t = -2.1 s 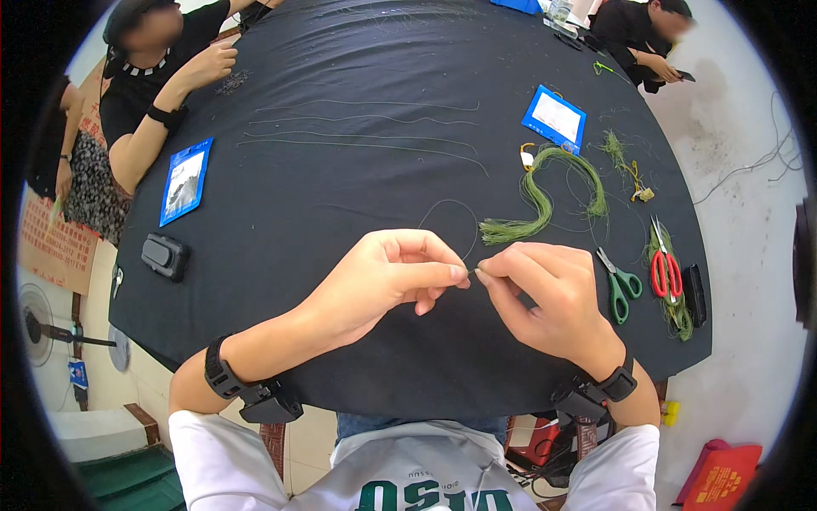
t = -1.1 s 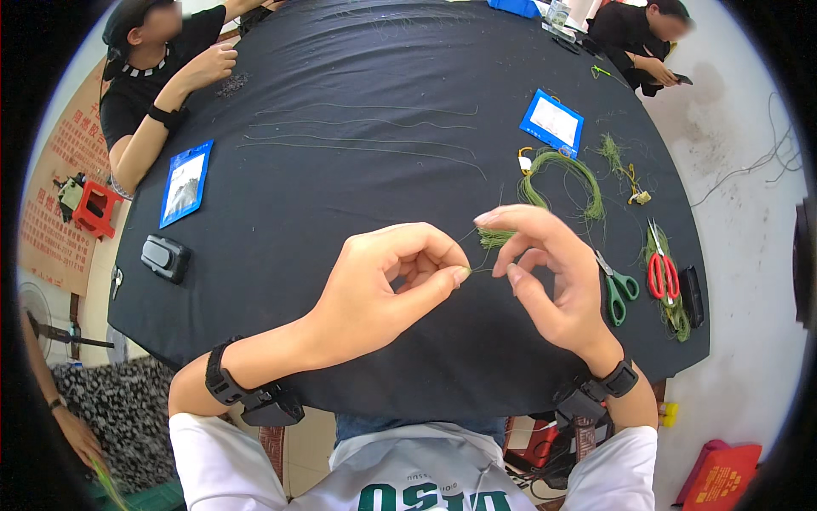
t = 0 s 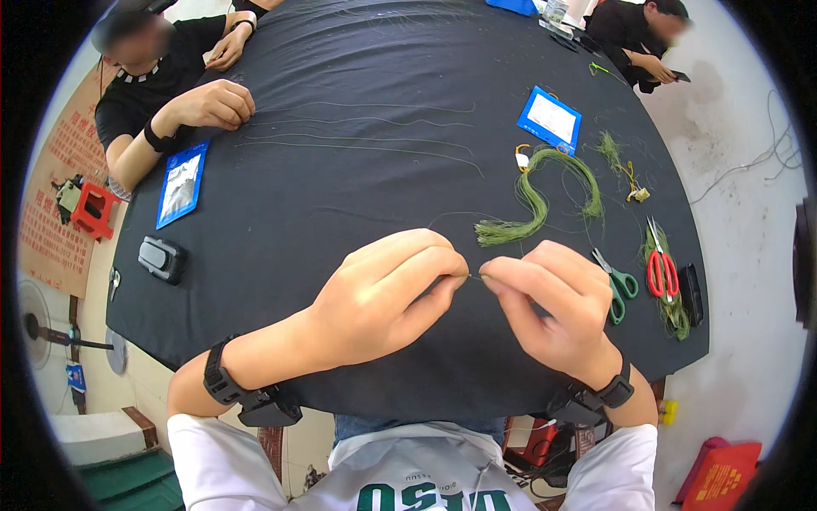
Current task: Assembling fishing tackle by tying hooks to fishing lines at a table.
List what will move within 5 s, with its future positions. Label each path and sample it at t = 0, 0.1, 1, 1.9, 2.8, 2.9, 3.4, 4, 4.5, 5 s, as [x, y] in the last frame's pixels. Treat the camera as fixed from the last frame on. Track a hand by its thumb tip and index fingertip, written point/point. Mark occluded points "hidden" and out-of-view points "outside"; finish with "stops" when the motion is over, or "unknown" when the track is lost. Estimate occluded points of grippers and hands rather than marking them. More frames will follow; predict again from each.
green fishing line with hook: [470, 276] [476, 278] [477, 279] [482, 292] [487, 298] [488, 300] [481, 305] [490, 305] [478, 296] [491, 305]
left hand: [447, 275]/[457, 266] [449, 282]/[462, 274] [446, 271]/[457, 267] [458, 300]/[470, 291] [460, 307]/[471, 297] [462, 307]/[472, 296] [457, 302]/[468, 294] [452, 304]/[470, 301] [452, 293]/[468, 286] [463, 313]/[472, 306]
right hand: [491, 283]/[495, 268] [497, 274]/[500, 261] [477, 309]/[473, 302] [498, 280]/[494, 270] [504, 287]/[503, 272] [504, 285]/[502, 272] [486, 300]/[482, 286] [504, 299]/[507, 286] [474, 318]/[476, 308] [503, 291]/[507, 277]

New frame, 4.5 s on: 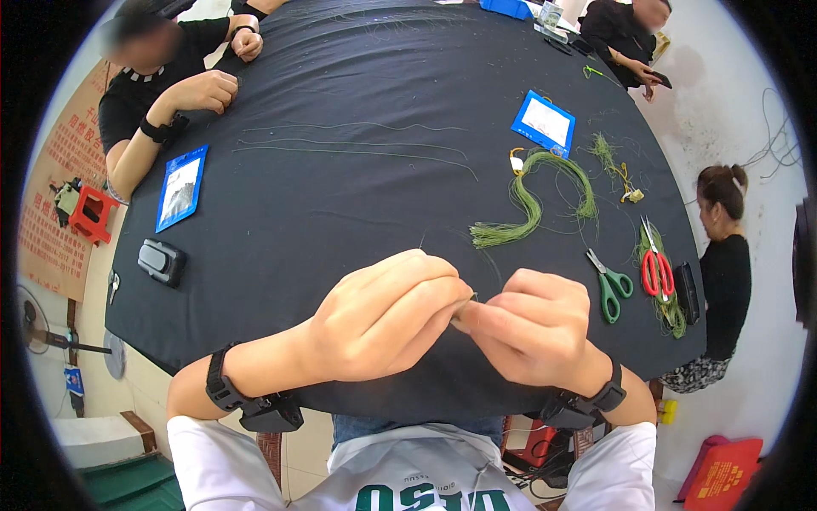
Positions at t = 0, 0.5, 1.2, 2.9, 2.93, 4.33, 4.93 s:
green fishing line with hook: [472, 295] [485, 303] [473, 306] [482, 321] [482, 321] [480, 261] [471, 283]
left hand: [447, 292]/[462, 285] [458, 312]/[467, 304] [453, 302]/[464, 298] [457, 309]/[464, 302] [456, 308]/[462, 301] [446, 278]/[461, 260] [455, 303]/[464, 270]
right hand: [469, 317]/[471, 307] [497, 291]/[500, 276] [474, 306]/[473, 294] [473, 308]/[463, 296] [470, 307]/[458, 298] [503, 263]/[493, 264] [485, 284]/[471, 285]

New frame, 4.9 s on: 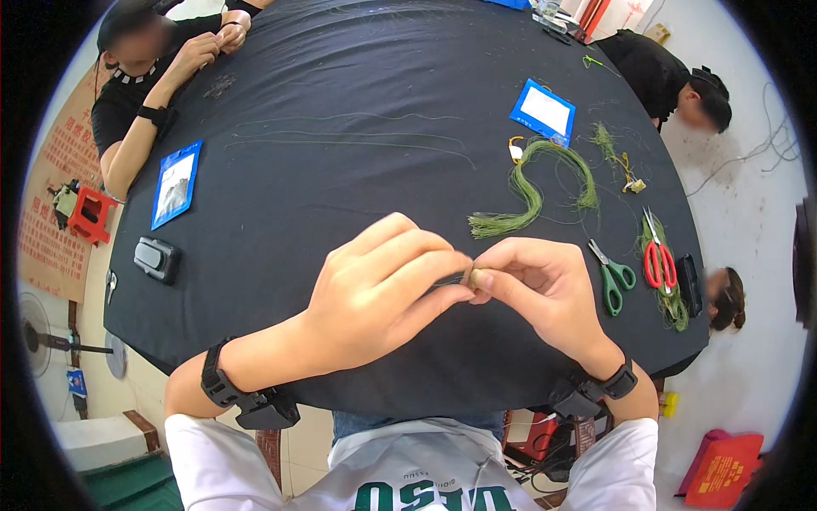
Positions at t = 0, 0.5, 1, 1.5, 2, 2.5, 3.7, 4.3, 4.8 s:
green fishing line with hook: [470, 275] [455, 286] [461, 244] [536, 204] [556, 219] [507, 233] [458, 257] [462, 265] [466, 267]
left hand: [454, 295]/[462, 262] [447, 279]/[447, 268] [436, 250]/[435, 251] [449, 253]/[446, 258] [451, 268]/[447, 273] [432, 249]/[429, 244] [440, 258]/[445, 248] [442, 263]/[447, 258] [448, 270]/[452, 259]
right hand: [484, 276]/[471, 277] [473, 275]/[467, 271] [545, 193]/[523, 202] [664, 151]/[652, 137] [689, 164]/[681, 155] [621, 149]/[611, 148] [472, 264]/[460, 265] [478, 272]/[461, 264] [471, 274]/[464, 272]

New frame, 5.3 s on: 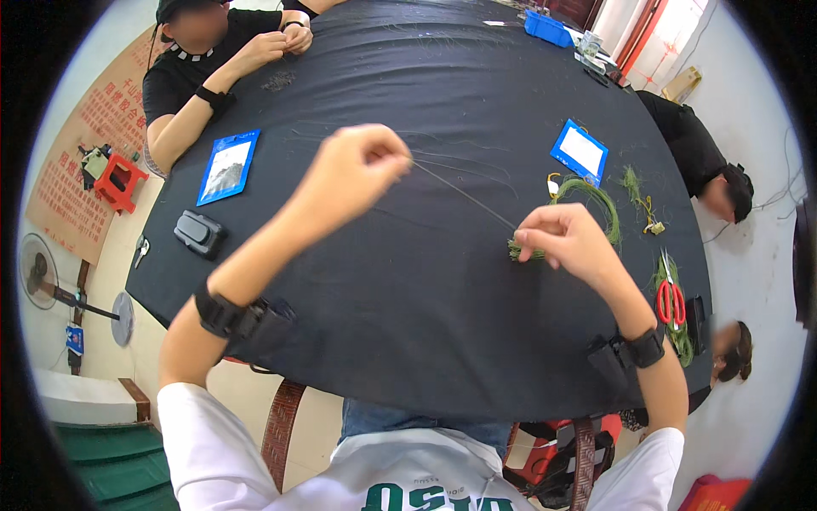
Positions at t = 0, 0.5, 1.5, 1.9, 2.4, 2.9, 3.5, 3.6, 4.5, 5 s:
green fishing line with hook: [465, 194] [397, 126] [407, 124] stops
blue hook packet with clear window: [229, 166] [229, 166] [229, 166] [238, 163] [368, 211] [437, 262] [449, 263] [449, 264] [425, 290] [441, 275]
left hand: [400, 160]/[399, 161] [300, 115]/[299, 114] [247, 135]/[220, 131] [257, 160]/[221, 139] [354, 246]/[357, 137] [441, 311]/[473, 200] [456, 315]/[486, 212] [457, 320]/[487, 216] [440, 343]/[473, 243] [451, 329]/[481, 220]
right hand: [521, 232]/[519, 241] [498, 147]/[500, 154] [611, 137]/[610, 131] [622, 169]/[625, 155] [535, 206]/[519, 215] [478, 260]/[473, 273] [495, 266]/[477, 269] [495, 270]/[477, 271] [457, 313]/[456, 310] [485, 274]/[458, 277]

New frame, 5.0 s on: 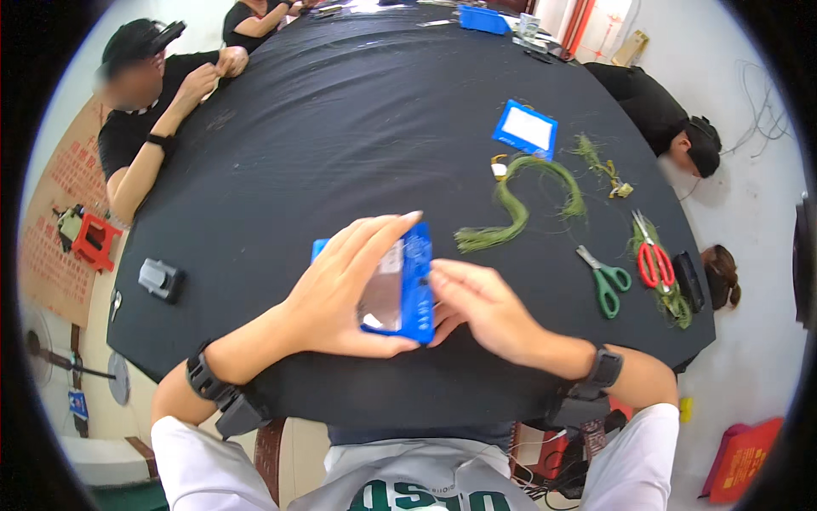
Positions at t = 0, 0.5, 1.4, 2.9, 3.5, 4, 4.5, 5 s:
blue hook packet with clear window: [379, 284] [383, 287] [387, 282] [377, 312] [357, 334] [361, 327] [400, 319] [393, 313]
left hand: [407, 339]/[411, 217] [420, 342]/[418, 207] [418, 336]/[412, 214] [435, 378]/[437, 246] [400, 354]/[378, 357] [403, 345]/[385, 352] [411, 386]/[424, 260] [371, 355]/[403, 248]
right hand: [431, 275]/[406, 283] [438, 266]/[424, 273] [450, 271]/[425, 279] [425, 304]/[408, 305] [409, 334]/[394, 337] [412, 336]/[380, 285] [446, 304]/[408, 275] [439, 290]/[408, 267]

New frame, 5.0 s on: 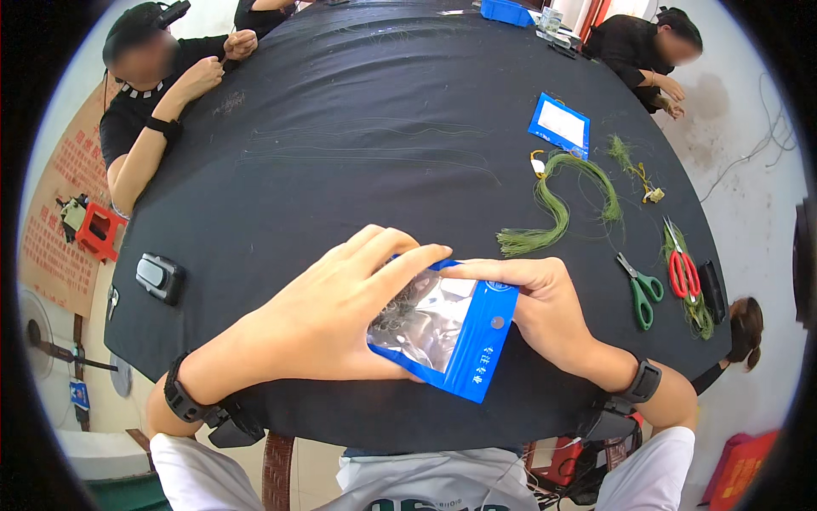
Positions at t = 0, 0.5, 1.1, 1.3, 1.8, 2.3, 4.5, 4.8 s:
blue hook packet with clear window: [431, 322] [429, 320] [396, 280] [379, 269] [356, 254] [334, 256] [330, 245] [271, 217]
pile of metal fishing hooks: hidden hidden [383, 278] [362, 266] [423, 265] [414, 266] stops
left hand: [403, 368]/[446, 247] [409, 373]/[442, 249] [381, 308]/[392, 229] [360, 293]/[371, 222] [335, 275]/[345, 204] [329, 292]/[327, 214] [337, 327]/[319, 200] [293, 293]/[273, 174]
right hand: [481, 295]/[448, 268] [477, 290]/[448, 259] [479, 283]/[470, 206] [486, 270]/[479, 210] [487, 268]/[478, 219] [489, 269]/[476, 227] [425, 257]/[433, 257] [428, 263]/[429, 256]

